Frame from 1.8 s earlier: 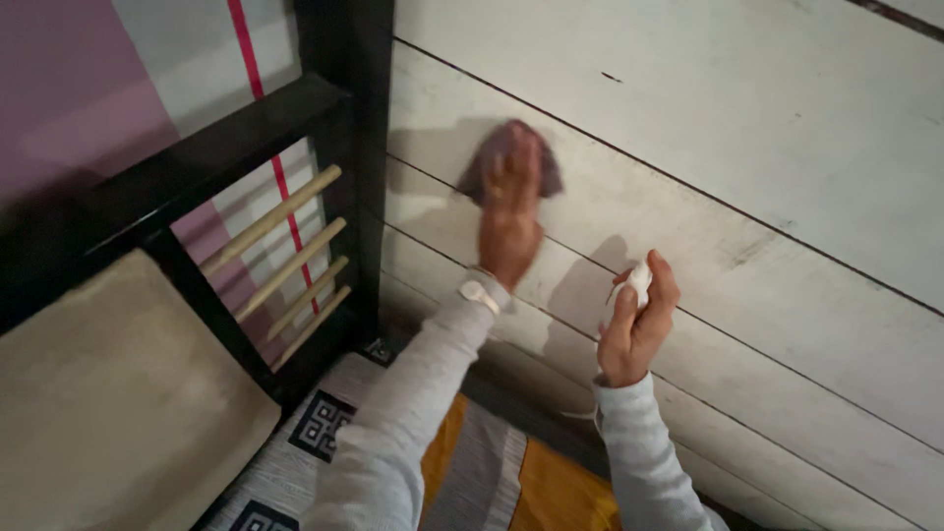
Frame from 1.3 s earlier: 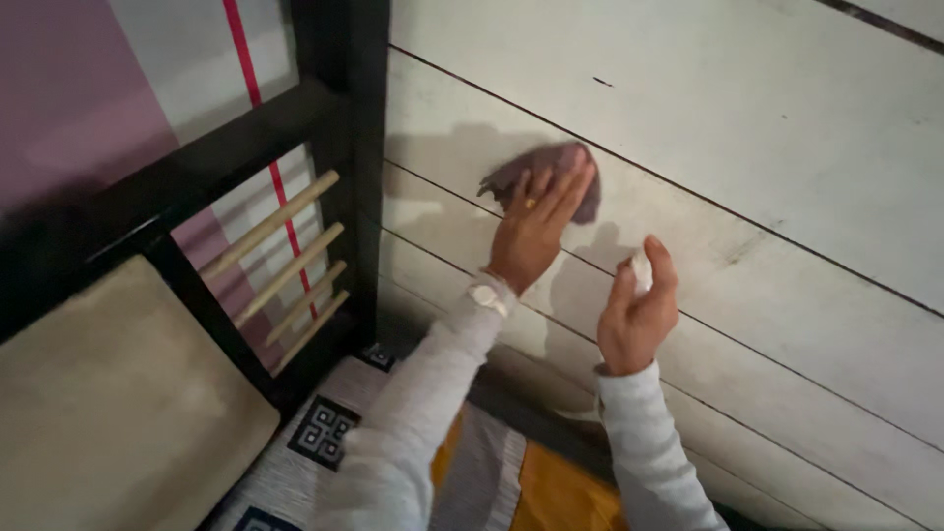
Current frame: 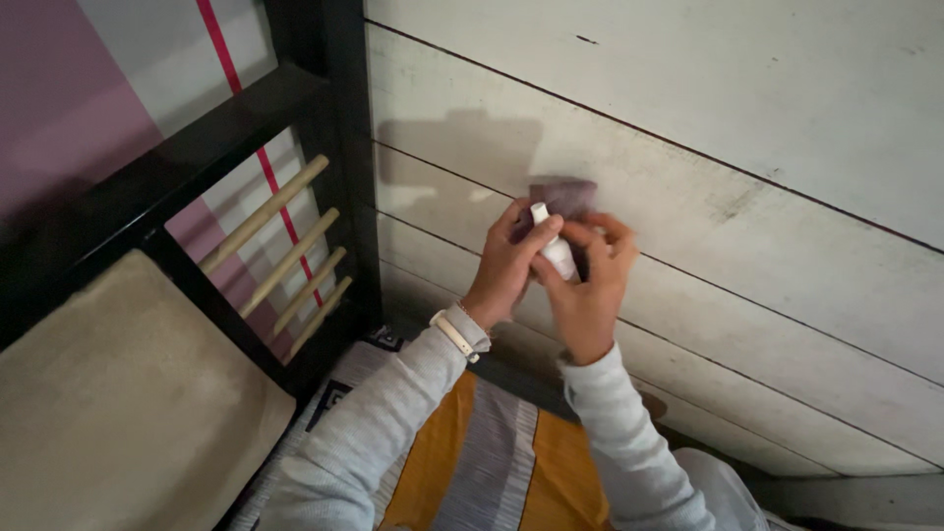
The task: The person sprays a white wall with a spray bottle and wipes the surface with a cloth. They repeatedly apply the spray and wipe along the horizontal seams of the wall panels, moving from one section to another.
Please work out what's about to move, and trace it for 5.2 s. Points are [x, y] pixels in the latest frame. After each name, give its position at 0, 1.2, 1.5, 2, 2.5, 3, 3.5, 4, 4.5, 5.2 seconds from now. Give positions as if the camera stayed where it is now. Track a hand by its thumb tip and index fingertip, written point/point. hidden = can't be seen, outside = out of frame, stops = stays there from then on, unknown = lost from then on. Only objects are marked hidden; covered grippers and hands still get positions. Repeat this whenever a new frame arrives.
purple cloth: [565, 202] [644, 166] [688, 180] [690, 187] [688, 183] [672, 199] [664, 201] [643, 207] [627, 202] [604, 136]
small white spray bottle: [556, 248] [501, 213] [506, 194] stops
left hand: [552, 219]/[554, 204] [509, 157]/[524, 158] [523, 183]/[513, 135] [514, 205]/[513, 132] [506, 206]/[517, 136] [507, 207]/[515, 132] [496, 204]/[511, 128] [496, 204]/[510, 129] [496, 202]/[512, 125] [488, 204]/[518, 134]
right hand: [544, 251]/[579, 223] [619, 192]/[609, 142] [652, 193]/[637, 145] [658, 204]/[644, 150] [653, 197]/[636, 146] [646, 218]/[628, 165] [637, 224]/[619, 172] [618, 227]/[598, 176] [608, 227]/[583, 180] [590, 184]/[565, 132]

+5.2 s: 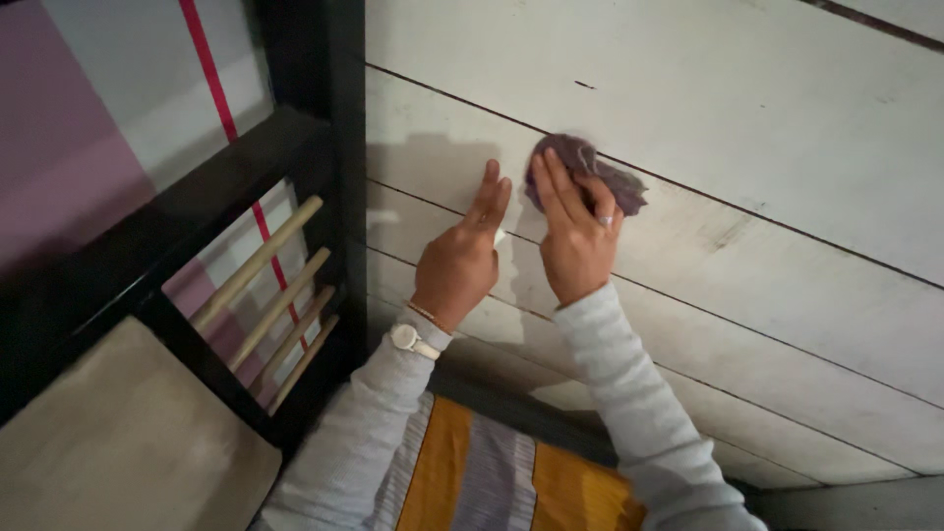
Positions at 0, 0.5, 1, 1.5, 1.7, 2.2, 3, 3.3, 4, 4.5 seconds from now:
purple cloth: [584, 176] [579, 189] [591, 205] [584, 171] [644, 214] [616, 255] [599, 268] [556, 232] [589, 269] [607, 280]
right hand: [573, 220]/[548, 173] [575, 235]/[551, 185] [584, 245]/[558, 196] [574, 213]/[550, 164] [616, 235]/[609, 180] [595, 277]/[576, 232] [578, 288]/[552, 249] [546, 267]/[515, 230] [561, 291]/[540, 262] [577, 296]/[562, 255]

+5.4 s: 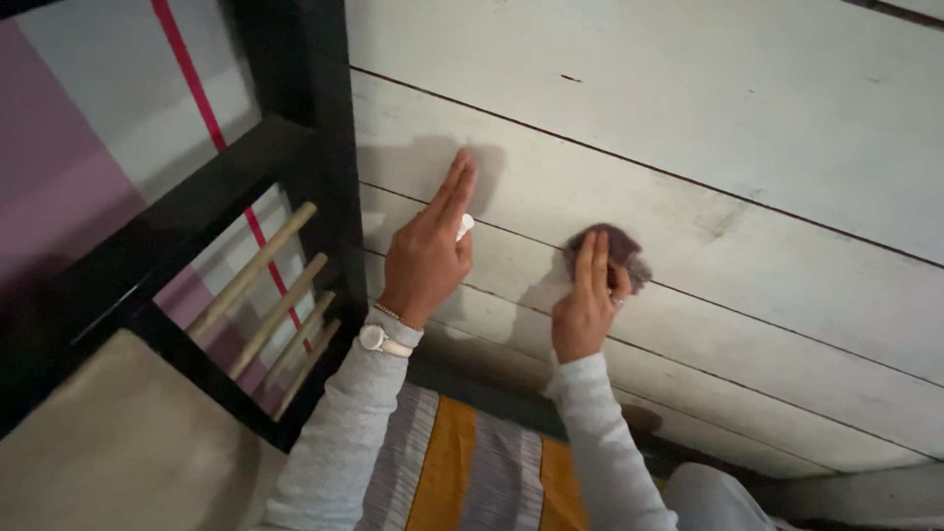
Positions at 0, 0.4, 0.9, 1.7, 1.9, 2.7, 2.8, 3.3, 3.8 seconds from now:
purple cloth: [608, 258] [586, 241] [627, 249] [657, 218] [702, 238] [701, 239] [635, 214] [633, 211] [688, 232]
small white spray bottle: [463, 229] [465, 228] [467, 228] [501, 245] [503, 242] [512, 249] stops
left hand: [455, 227]/[470, 158] [458, 226]/[472, 157] [462, 227]/[477, 162] [497, 236]/[519, 182] [499, 236]/[518, 178] [502, 249]/[525, 185] stops
right hand: [570, 281]/[570, 230] [560, 272]/[559, 213] [605, 270]/[611, 220] [640, 258]/[659, 192] [659, 260]/[698, 205] [654, 258]/[688, 202] [616, 250]/[639, 191] [614, 253]/[630, 186] [637, 264]/[682, 197]

